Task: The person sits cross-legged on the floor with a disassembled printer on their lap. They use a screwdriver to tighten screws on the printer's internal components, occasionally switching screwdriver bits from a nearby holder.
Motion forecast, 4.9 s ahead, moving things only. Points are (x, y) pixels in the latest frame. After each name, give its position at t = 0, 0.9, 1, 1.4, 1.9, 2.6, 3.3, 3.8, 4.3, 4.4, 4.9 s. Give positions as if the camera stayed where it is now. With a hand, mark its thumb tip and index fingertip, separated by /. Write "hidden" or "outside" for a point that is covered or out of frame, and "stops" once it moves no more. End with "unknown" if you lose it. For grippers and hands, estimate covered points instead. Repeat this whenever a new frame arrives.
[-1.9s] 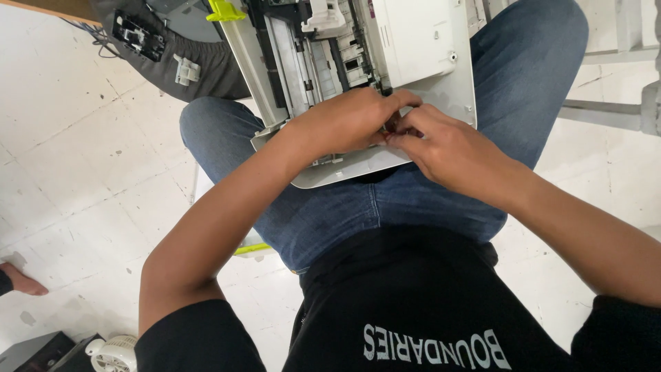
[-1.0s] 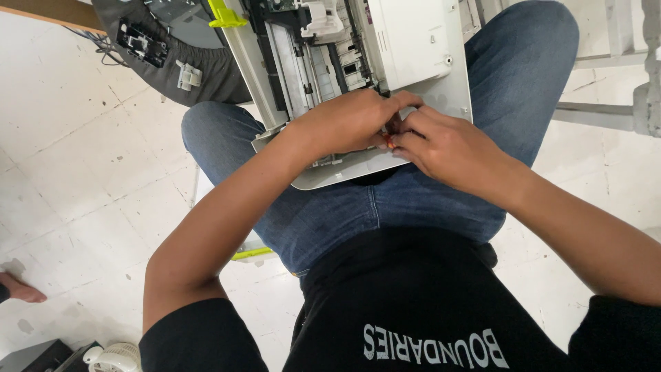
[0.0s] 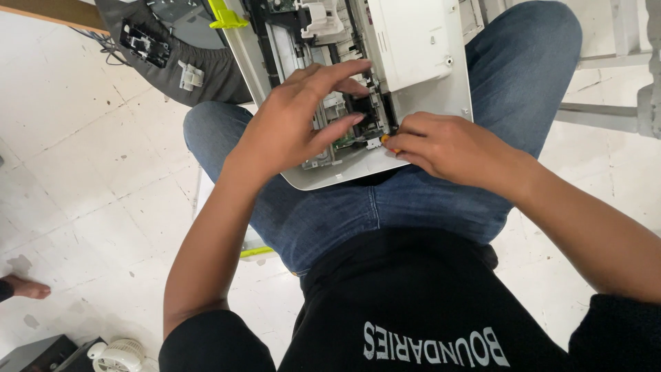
left hand: (362, 120)/(363, 65) (217, 158)/(202, 150) (214, 159)/(201, 150) (210, 163)/(198, 152) (210, 163)/(198, 151) (206, 174)/(199, 164) (315, 196)/(310, 185) stops
right hand: (396, 156)/(388, 143) (396, 157)/(397, 145) (395, 158)/(390, 151) (396, 155)/(397, 149) (400, 153)/(391, 153) (393, 156)/(395, 146) (395, 157)/(400, 144) (399, 150)/(401, 144) (409, 153)/(407, 146) stops

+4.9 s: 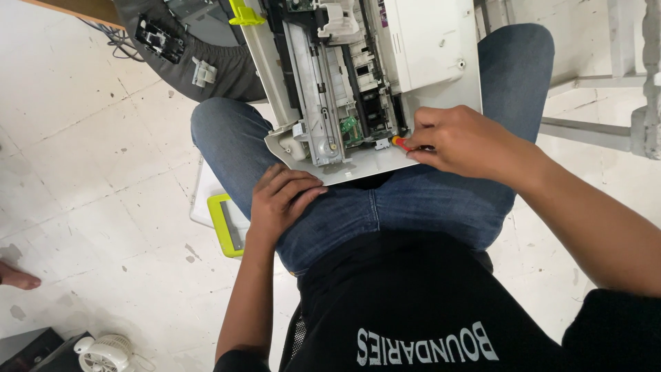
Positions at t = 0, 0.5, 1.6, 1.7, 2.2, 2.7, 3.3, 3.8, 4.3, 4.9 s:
right hand: (412, 155)/(412, 148) (407, 156)/(406, 149) (406, 154)/(407, 152) (407, 153)/(407, 151) (404, 151)/(402, 148) (407, 150)/(403, 142) (414, 149)/(406, 140) (415, 159)/(404, 138) (395, 154)/(411, 140) (396, 154)/(407, 150)

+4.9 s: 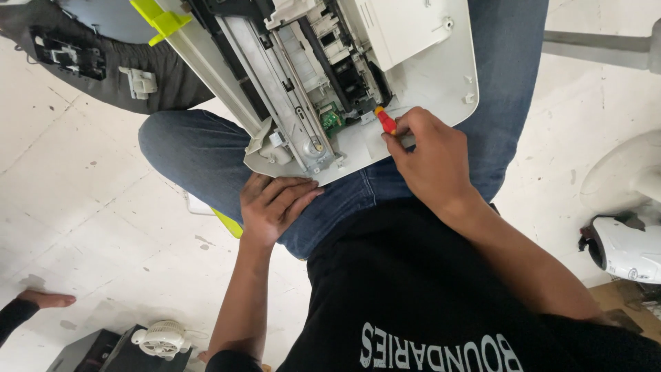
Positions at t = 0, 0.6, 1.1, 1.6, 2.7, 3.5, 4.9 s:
red and yellow screwdriver: (386, 121) (388, 124) (389, 127) (390, 128) (381, 122) (384, 125) (372, 126)
left hand: (318, 188)/(317, 187) (317, 193)/(314, 192) (317, 197)/(314, 196) (317, 198)/(313, 199) (324, 199)/(317, 197) (372, 112)/(395, 79) (244, 169)/(218, 153)

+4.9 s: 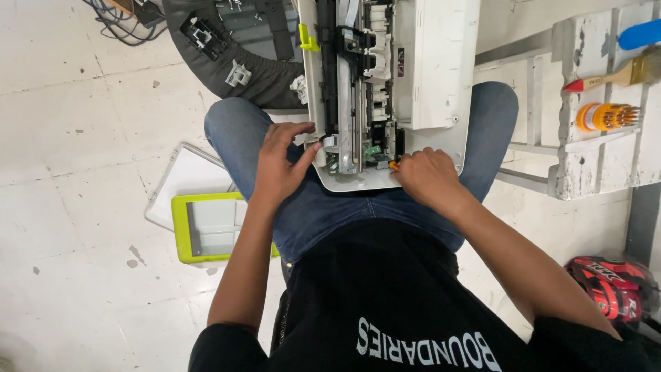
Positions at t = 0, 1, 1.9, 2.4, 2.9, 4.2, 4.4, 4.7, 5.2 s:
red and yellow screwdriver: (393, 165) (406, 170) (407, 170) (402, 170) (405, 172) (399, 164) (402, 168) stops
left hand: (318, 143)/(311, 123) (393, 157)/(405, 145) (401, 172)/(428, 158) (393, 181)/(419, 162) (394, 180)/(416, 162) (397, 155)/(418, 139) (393, 171)/(408, 161) (397, 178)/(406, 166) (399, 174)/(400, 162)

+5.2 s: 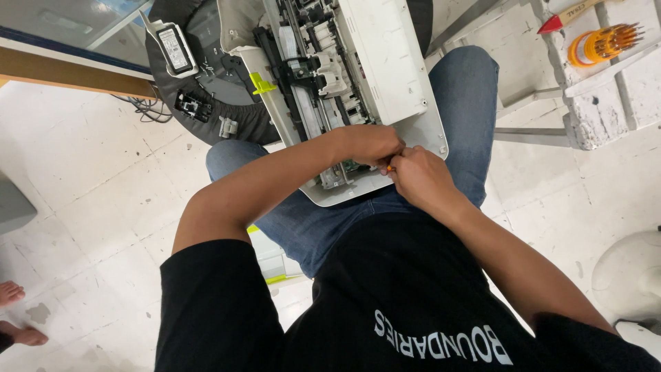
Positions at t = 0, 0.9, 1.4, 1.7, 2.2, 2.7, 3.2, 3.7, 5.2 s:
red and yellow screwdriver: (389, 168) (397, 161) (413, 157) (398, 147) (408, 142) (473, 122) (468, 108) (460, 106) (447, 95)
left hand: (389, 172)/(386, 160) (313, 159)/(307, 134) (366, 166)/(370, 151) (357, 172)/(357, 156) (371, 162)/(371, 151) (406, 84)/(410, 81) (408, 85)/(408, 77) (411, 90)/(411, 77) (207, 78)/(213, 70)
right hand: (393, 174)/(397, 173) (404, 169)/(402, 159) (433, 159)/(433, 143) (419, 144)/(414, 131) (418, 141)/(415, 129) (492, 122)/(486, 123) (484, 107)/(479, 109) (476, 104)/(474, 107) (459, 95)/(455, 101)

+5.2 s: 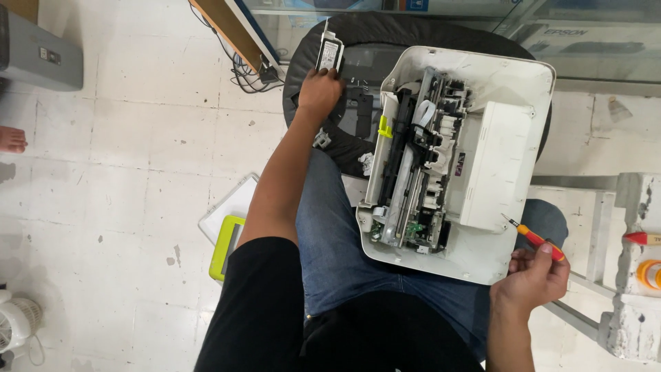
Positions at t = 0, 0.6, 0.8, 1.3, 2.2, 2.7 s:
red and yellow screwdriver: (536, 239) (534, 241) (534, 240) (533, 239) (497, 247) (519, 288)
small silver screw: hidden hidden hidden hidden (422, 238) (452, 289)
left hand: (329, 93)/(337, 89) (333, 88)/(336, 88) (333, 89)/(335, 90) (331, 93)/(332, 97) (418, 238)/(415, 219) (446, 279)/(450, 276)
right hand: (548, 246)/(541, 248) (545, 246)/(539, 249) (545, 246)/(540, 249) (545, 246)/(540, 248) (524, 260)/(521, 232) (542, 306)/(545, 271)

